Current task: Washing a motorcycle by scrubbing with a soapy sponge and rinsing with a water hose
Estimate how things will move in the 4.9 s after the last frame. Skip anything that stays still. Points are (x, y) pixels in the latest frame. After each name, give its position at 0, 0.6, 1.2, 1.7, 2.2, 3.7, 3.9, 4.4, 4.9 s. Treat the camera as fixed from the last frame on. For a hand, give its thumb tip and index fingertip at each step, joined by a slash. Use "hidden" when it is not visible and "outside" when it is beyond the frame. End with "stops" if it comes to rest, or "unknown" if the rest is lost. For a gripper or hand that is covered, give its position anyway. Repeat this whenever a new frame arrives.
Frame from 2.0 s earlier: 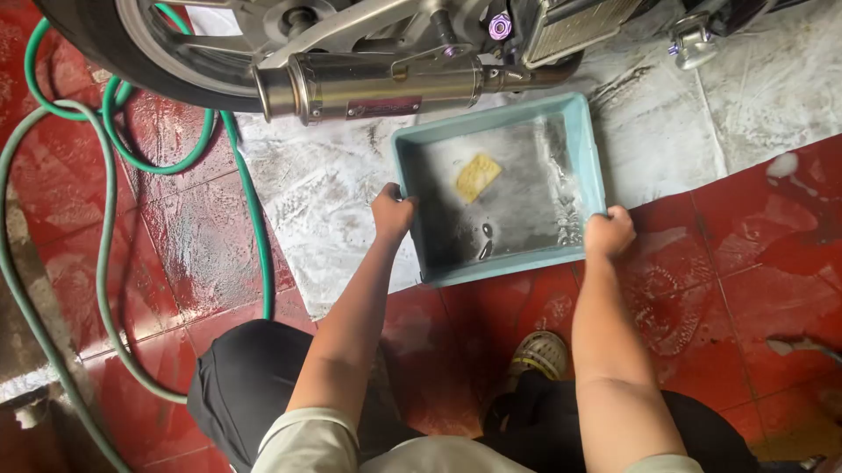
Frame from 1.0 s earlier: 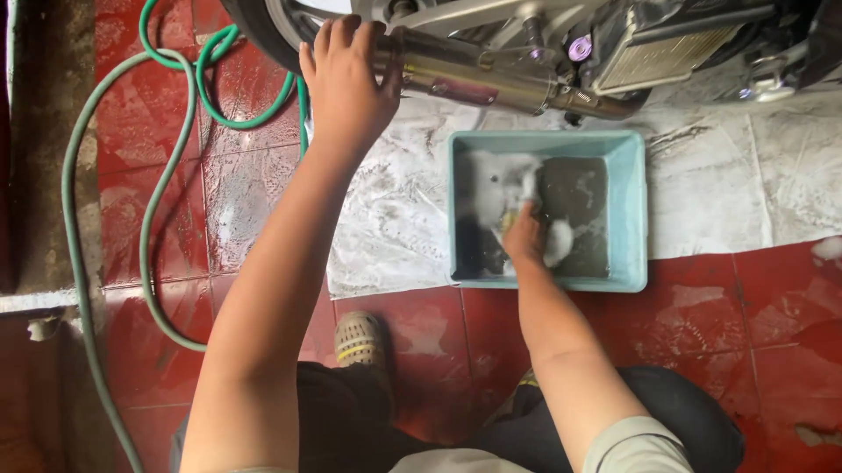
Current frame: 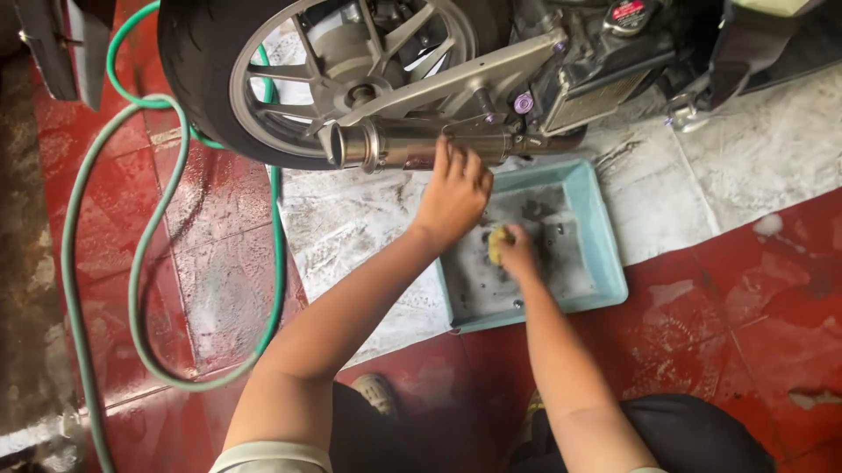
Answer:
yellow sponge: (499, 243) (521, 195) (408, 128) (424, 121) (484, 140) (517, 118) (512, 136) (480, 132) (494, 120)
left hand: (480, 175)/(479, 168) (471, 212)/(472, 209) (433, 194)/(421, 198) (432, 192)/(427, 181) (444, 197)/(442, 177) (464, 148)/(457, 117) (462, 148)/(458, 118) (455, 156)/(442, 111) (454, 154)/(440, 111)
right hand: (497, 241)/(500, 229) (522, 191)/(543, 183) (417, 134)/(400, 105) (440, 119)/(417, 102) (489, 151)/(482, 131) (517, 125)/(525, 112) (519, 150)/(532, 130) (489, 147)/(492, 119) (498, 133)/(490, 114)

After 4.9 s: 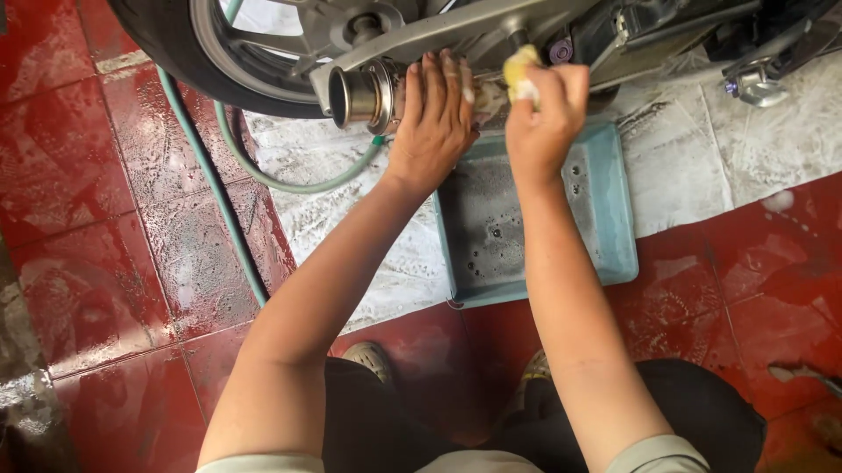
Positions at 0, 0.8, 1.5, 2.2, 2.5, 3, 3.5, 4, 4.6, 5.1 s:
yellow sponge: (522, 74) (542, 92) (506, 143) (515, 179) (442, 76) (370, 70) (368, 72) (367, 59) (347, 41) (361, 37)
left hand: (469, 113)/(458, 58) (474, 110)/(485, 65) (468, 198)/(477, 183) (410, 80)/(424, 48) (350, 54)/(363, 35) (306, 43)/(347, 23) (309, 47)/(350, 31) (313, 52)/(344, 28) (307, 57)/(332, 40) (315, 60)/(357, 50)
right hand: (529, 92)/(523, 67) (554, 99)/(552, 95) (514, 147)/(512, 140) (522, 180)/(522, 166) (452, 82)/(451, 50) (380, 80)/(372, 53) (377, 80)/(376, 53) (379, 64)/(371, 39) (370, 49)/(365, 48) (368, 43)/(371, 46)

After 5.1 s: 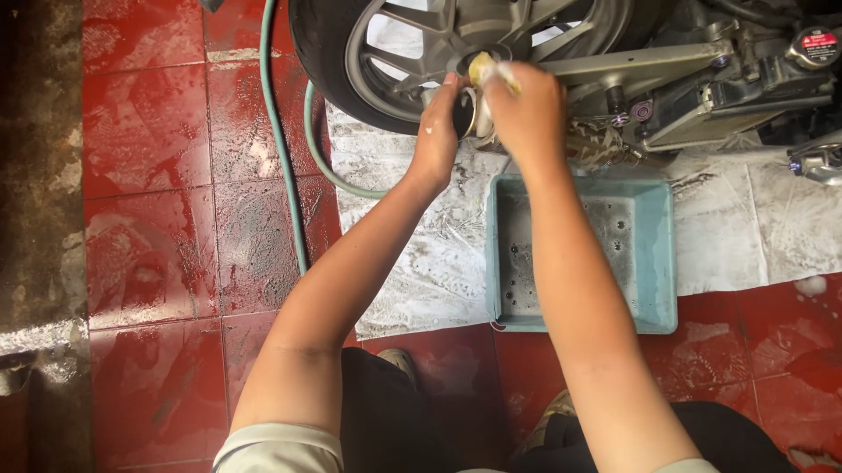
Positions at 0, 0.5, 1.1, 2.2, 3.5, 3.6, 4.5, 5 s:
yellow sponge: (488, 72) (499, 91) hidden (555, 126) (550, 285) (552, 290) (616, 157) (603, 176)
left hand: (447, 84)/(475, 82) (436, 86)/(454, 86) (420, 91)/(431, 84) (522, 176)/(528, 170) (580, 202)/(591, 193) (587, 188)/(606, 174) (597, 127)/(585, 118) (602, 124)/(587, 116)
right hand: (496, 78)/(492, 81) (502, 97)/(505, 80) (467, 145)/(470, 142) (565, 140)/(557, 118) (551, 292)/(570, 277) (556, 291)/(566, 284) (604, 181)/(618, 156) (592, 193)/(604, 171)

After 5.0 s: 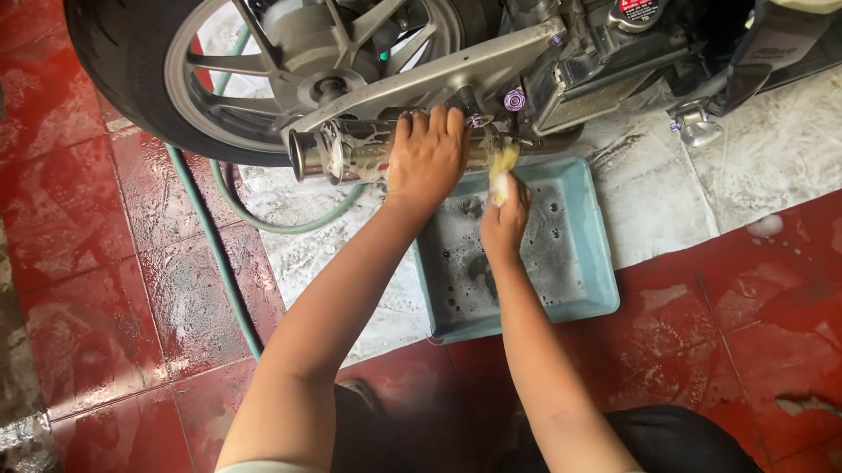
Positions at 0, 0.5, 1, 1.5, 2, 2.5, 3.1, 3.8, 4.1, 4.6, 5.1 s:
yellow sponge: (503, 169) (507, 163) (536, 157) (550, 193) (502, 235) (564, 177) (590, 157) (623, 104) (621, 112) (604, 131) (600, 116)
left hand: (467, 126)/(448, 121) (468, 125)/(448, 122) (468, 123)/(448, 119) (467, 135)/(449, 128) (488, 108)/(459, 94) (553, 114)/(552, 68) (568, 126)/(540, 110) (519, 172)/(530, 156) (515, 175)/(533, 153) (521, 167)/(545, 143) (519, 168)/(545, 145)
right hand: (497, 189)/(502, 165) (527, 151)/(523, 146) (549, 148)/(550, 148) (564, 186)/(560, 174) (503, 233)/(498, 223) (588, 189)/(569, 169) (609, 178)/(603, 162) (609, 102)/(634, 99) (604, 112)/(652, 110) (596, 140)/(614, 128) (597, 129)/(618, 117)

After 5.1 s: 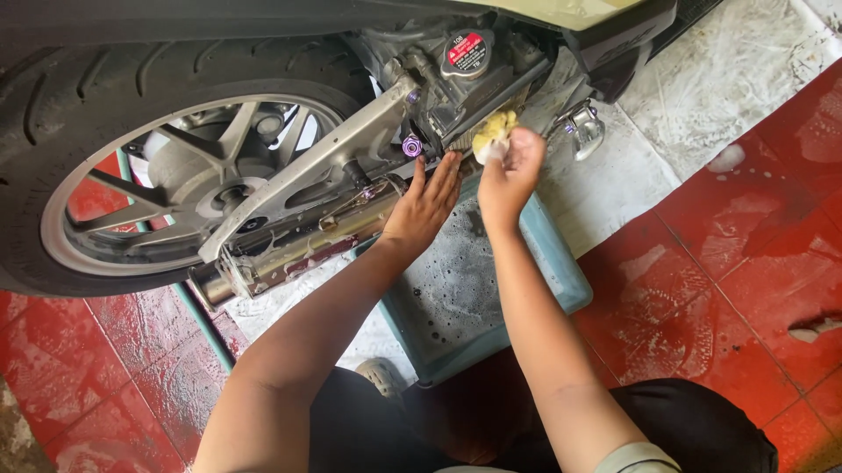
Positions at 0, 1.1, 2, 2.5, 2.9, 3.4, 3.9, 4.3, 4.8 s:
yellow sponge: (493, 135) (495, 146) (460, 191) (460, 221) (459, 240) (461, 275) (431, 129) (314, 152) (384, 110)
left hand: (439, 203)/(457, 173) (437, 200)/(448, 179) (423, 189)/(425, 175) (434, 192)/(432, 178) (438, 210)/(438, 204) (330, 194)/(310, 189) (307, 191)/(292, 147) (333, 202)/(309, 165) (333, 199)/(313, 187)
right hand: (496, 148)/(510, 133) (494, 146)/(497, 140) (460, 196)/(475, 174) (425, 226)/(422, 210) (464, 239)/(462, 232) (463, 268)/(466, 269) (434, 136)/(451, 94) (323, 161)/(316, 151) (385, 114)/(384, 100)

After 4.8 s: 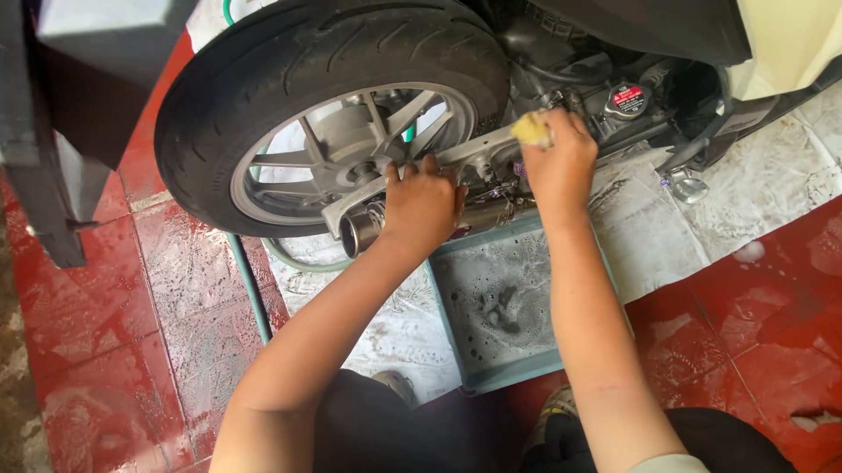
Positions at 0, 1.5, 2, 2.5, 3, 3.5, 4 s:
yellow sponge: (531, 130) (498, 166) (541, 146) (509, 169) (511, 178) (503, 182) (541, 254)
left hand: (461, 192)/(441, 180) (487, 217)/(472, 197) (497, 207)/(474, 189) (491, 202)/(476, 193) (491, 202)/(479, 192) (488, 203)/(476, 193) (521, 240)/(522, 236)
right hand: (528, 134)/(537, 121) (508, 173)/(496, 158) (541, 149)/(541, 142) (513, 171)/(509, 165) (509, 192)/(498, 178) (511, 195)/(497, 192) (558, 248)/(549, 252)

